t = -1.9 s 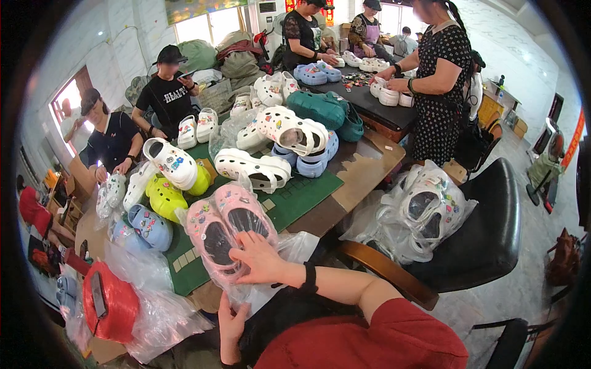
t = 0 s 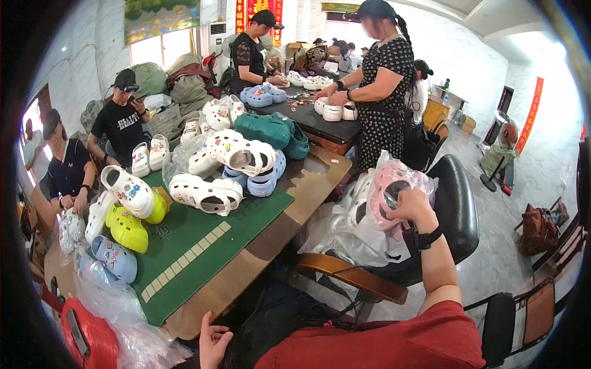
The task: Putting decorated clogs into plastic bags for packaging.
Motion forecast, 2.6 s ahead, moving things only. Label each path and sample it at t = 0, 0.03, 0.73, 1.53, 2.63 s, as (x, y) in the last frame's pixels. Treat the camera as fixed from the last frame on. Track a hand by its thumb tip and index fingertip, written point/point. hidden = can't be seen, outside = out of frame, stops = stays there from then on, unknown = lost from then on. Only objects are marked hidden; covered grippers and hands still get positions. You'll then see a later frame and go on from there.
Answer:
pink clogs in a clear plastic bag: (399, 191) (398, 191) (387, 200) stops
white clog with charms: (206, 193) (206, 193) (206, 193) (203, 189) (167, 271)
white clog with charms: (241, 151) (241, 151) (241, 151) (244, 156) (212, 249)
left hand: (230, 335)/(210, 313) (230, 335)/(209, 314) (236, 333)/(214, 315) (238, 335)/(219, 317) (204, 294)/(185, 285)
right hand: (386, 215)/(404, 208) (387, 216)/(404, 207) (240, 184)/(242, 174) (226, 179)/(229, 178) (244, 286)/(237, 261)

